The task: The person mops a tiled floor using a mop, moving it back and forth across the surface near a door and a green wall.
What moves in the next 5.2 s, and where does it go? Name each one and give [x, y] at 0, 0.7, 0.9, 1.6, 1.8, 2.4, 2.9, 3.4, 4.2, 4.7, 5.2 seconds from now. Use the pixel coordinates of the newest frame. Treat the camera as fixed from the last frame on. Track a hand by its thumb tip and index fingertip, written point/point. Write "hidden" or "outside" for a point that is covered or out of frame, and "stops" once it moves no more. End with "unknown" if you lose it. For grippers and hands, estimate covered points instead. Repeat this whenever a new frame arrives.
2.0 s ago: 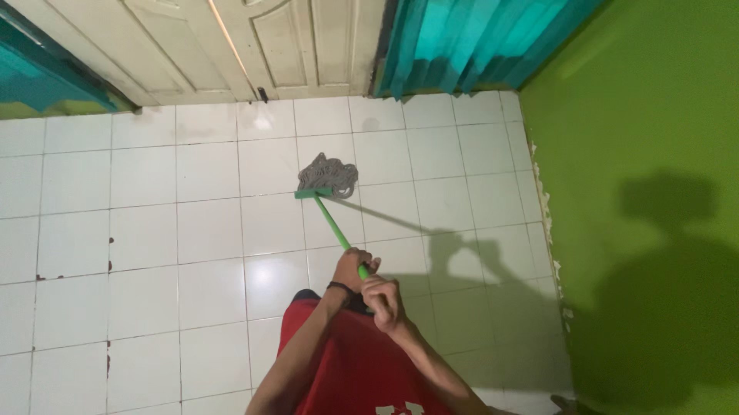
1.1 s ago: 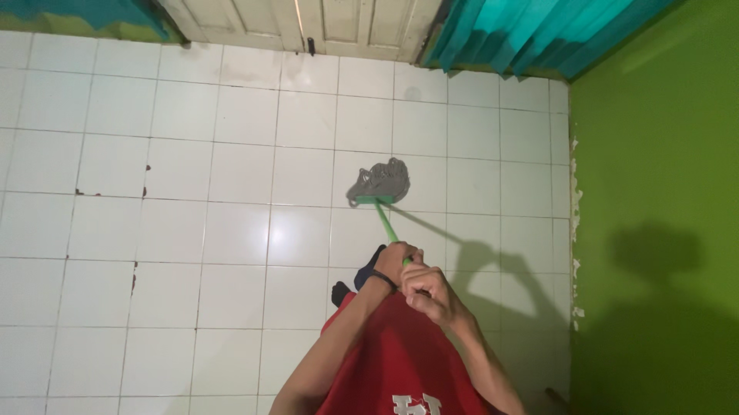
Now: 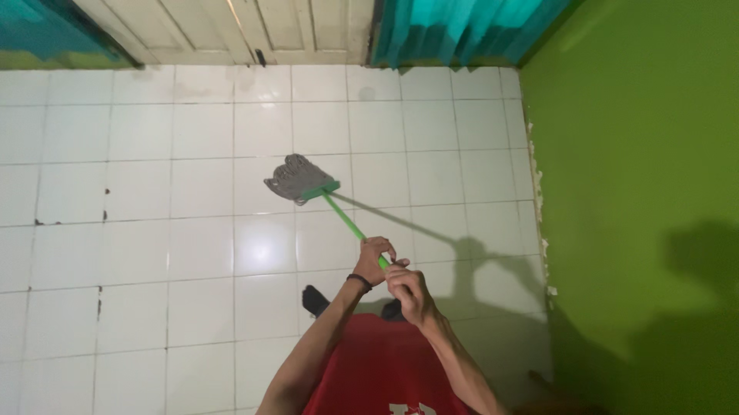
green-handled mop with gray strings: [339, 211] [482, 213] [485, 213] [393, 205] [353, 207] [241, 216] [234, 210] [300, 195] [447, 201] [454, 203] [357, 194]
left hand: [406, 265]/[390, 263] [513, 267]/[493, 264] [501, 268]/[493, 268] [433, 244]/[426, 247] [402, 245]/[397, 250] [311, 240]/[307, 244] [315, 230]/[300, 241] [373, 233]/[347, 241] [481, 252]/[455, 252] [468, 247]/[456, 255] [389, 225]/[382, 237]
right hand: [394, 287]/[402, 293] [498, 278]/[497, 294] [495, 291]/[499, 300] [442, 283]/[445, 280] [410, 285]/[413, 281] [317, 268]/[325, 266] [305, 257]/[315, 257] [356, 265]/[364, 266] [472, 263]/[468, 272] [457, 270]/[458, 279] [372, 262]/[379, 265]

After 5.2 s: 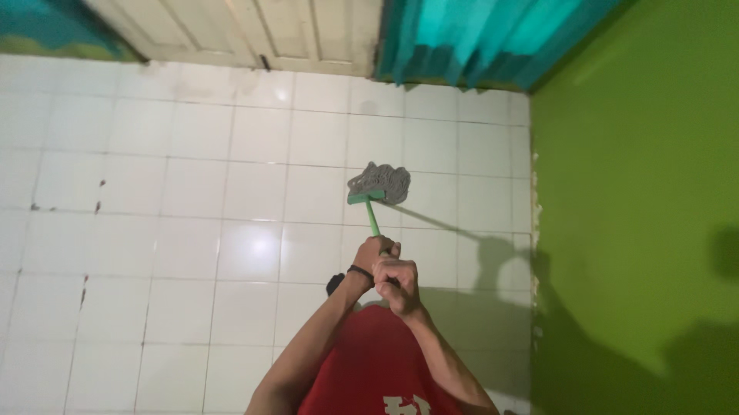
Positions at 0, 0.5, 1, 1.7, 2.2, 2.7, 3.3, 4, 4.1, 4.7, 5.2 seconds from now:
green-handled mop with gray strings: [371, 213] [275, 201] [235, 195] [292, 204] [416, 224] [476, 240] [460, 229] [431, 181] [428, 171] [423, 121] [430, 158]
left hand: [399, 245]/[390, 257] [325, 230]/[322, 237] [293, 223]/[290, 230] [366, 243]/[346, 247] [473, 271]/[450, 271] [510, 288]/[497, 289] [470, 293]/[459, 291] [443, 237]/[431, 241] [439, 229]/[427, 231] [443, 183]/[426, 183] [471, 213]/[445, 218]
right hand: [380, 286]/[386, 288] [309, 271]/[315, 268] [285, 253]/[292, 254] [355, 272]/[361, 273] [470, 288]/[477, 297] [512, 306]/[512, 322] [477, 322]/[477, 329] [437, 268]/[440, 273] [431, 257]/[434, 263] [434, 193]/[430, 196] [466, 221]/[457, 235]

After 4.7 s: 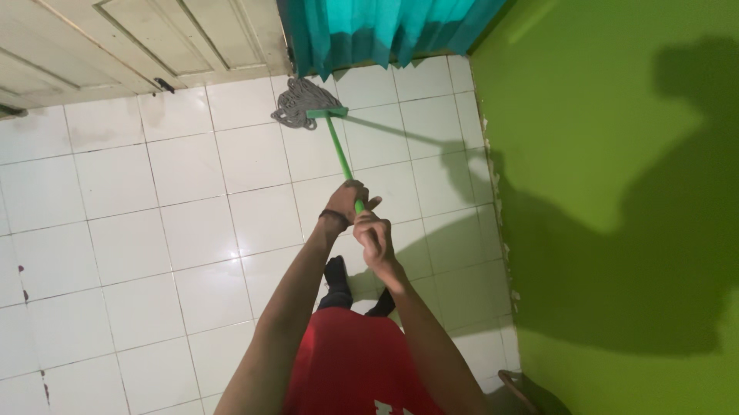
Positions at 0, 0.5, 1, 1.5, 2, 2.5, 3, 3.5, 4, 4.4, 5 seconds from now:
green-handled mop with gray strings: [338, 146] [356, 186] [387, 239] [360, 240] [303, 215] [305, 199] [365, 206] [402, 240] [404, 237] [395, 206] [377, 175]
left hand: [378, 202]/[362, 204] [412, 229]/[389, 239] [441, 262]/[423, 270] [400, 263]/[392, 272] [353, 234]/[345, 244] [358, 216]/[347, 227] [410, 246]/[389, 256] [442, 271]/[427, 278] [420, 290]/[413, 288] [410, 253]/[397, 254] [402, 214]/[385, 219]
right hand: [365, 229]/[362, 232] [404, 250]/[399, 265] [442, 290]/[446, 301] [401, 312]/[404, 317] [348, 284]/[357, 286] [348, 261]/[355, 268] [396, 289]/[398, 294] [442, 305]/[437, 309] [430, 330]/[432, 332] [404, 293]/[409, 300] [391, 243]/[392, 252]

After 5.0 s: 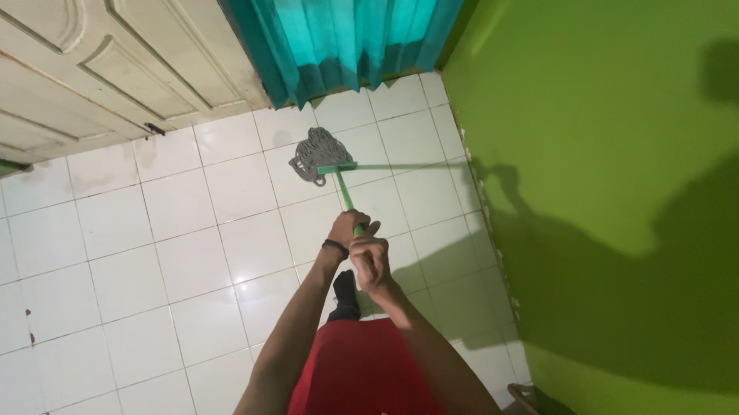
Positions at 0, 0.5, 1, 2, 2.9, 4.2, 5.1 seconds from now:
green-handled mop with gray strings: [344, 190] [370, 208] [414, 238] [355, 201] [373, 210] [356, 198] [361, 199]
left hand: [376, 226]/[361, 232] [401, 245]/[390, 249] [439, 269]/[433, 269] [378, 247]/[372, 245] [407, 247]/[397, 248] [385, 241]/[378, 241] [394, 238]/[384, 242]
right hand: [361, 253]/[364, 262] [395, 273]/[398, 283] [444, 302]/[447, 309] [365, 274]/[375, 283] [409, 277]/[414, 284] [381, 270]/[388, 281] [390, 271]/[397, 280]

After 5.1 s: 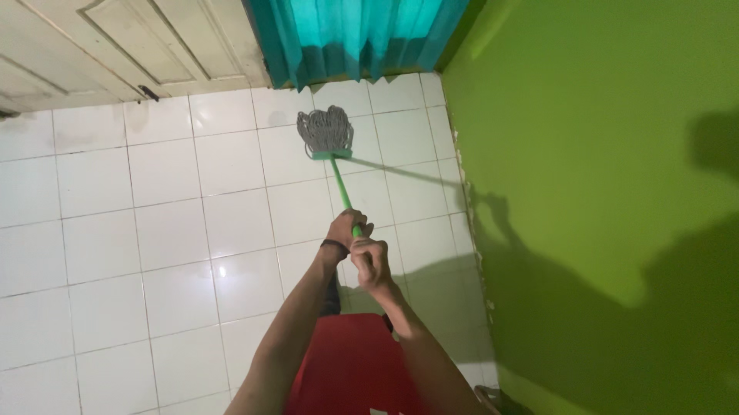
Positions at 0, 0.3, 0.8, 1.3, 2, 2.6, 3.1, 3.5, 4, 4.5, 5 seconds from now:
green-handled mop with gray strings: [341, 183] [352, 209] [353, 214] [338, 171] [337, 175] [359, 232] [361, 240] [329, 228] [308, 204] [329, 227] [341, 257]
left hand: [370, 228]/[360, 231] [385, 244]/[376, 246] [381, 256]/[372, 256] [365, 222]/[357, 222] [371, 224]/[360, 228] [397, 264]/[388, 269] [393, 274]/[387, 278] [364, 265]/[358, 269] [349, 243]/[344, 248] [372, 263]/[361, 268] [385, 286]/[375, 294]
right hand: [358, 253]/[365, 263] [380, 272]/[384, 282] [377, 291]/[384, 297] [356, 249]/[362, 255] [357, 250]/[363, 260] [393, 292]/[402, 305] [396, 322]/[402, 320] [363, 307]/[369, 314] [345, 280]/[352, 286] [364, 301]/[371, 307] [380, 328]/[388, 336]

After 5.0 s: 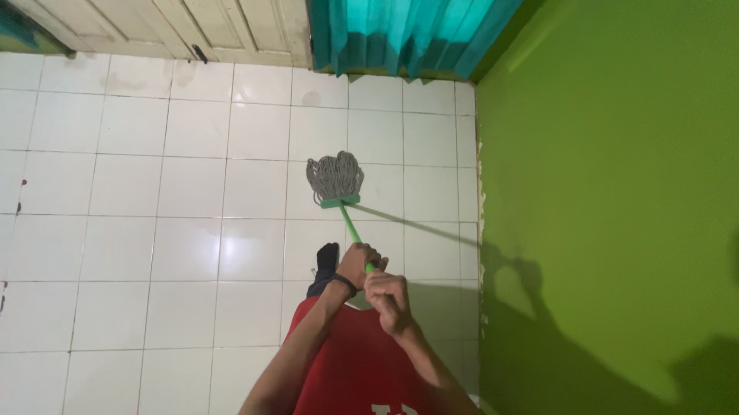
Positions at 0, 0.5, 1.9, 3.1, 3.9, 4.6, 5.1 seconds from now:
green-handled mop with gray strings: [350, 222] [315, 197] [362, 227] [320, 192] [408, 230] [293, 228] [242, 218]
left hand: [386, 261]/[376, 268] [349, 237]/[341, 243] [405, 252]/[397, 257] [378, 238]/[364, 242] [432, 263]/[425, 272] [337, 258]/[330, 265] [311, 242]/[302, 248]
right hand: [376, 295]/[381, 305] [336, 278]/[342, 280] [398, 268]/[401, 285] [377, 263]/[380, 279] [415, 281]/[419, 293] [323, 296]/[337, 294] [311, 270]/[315, 274]

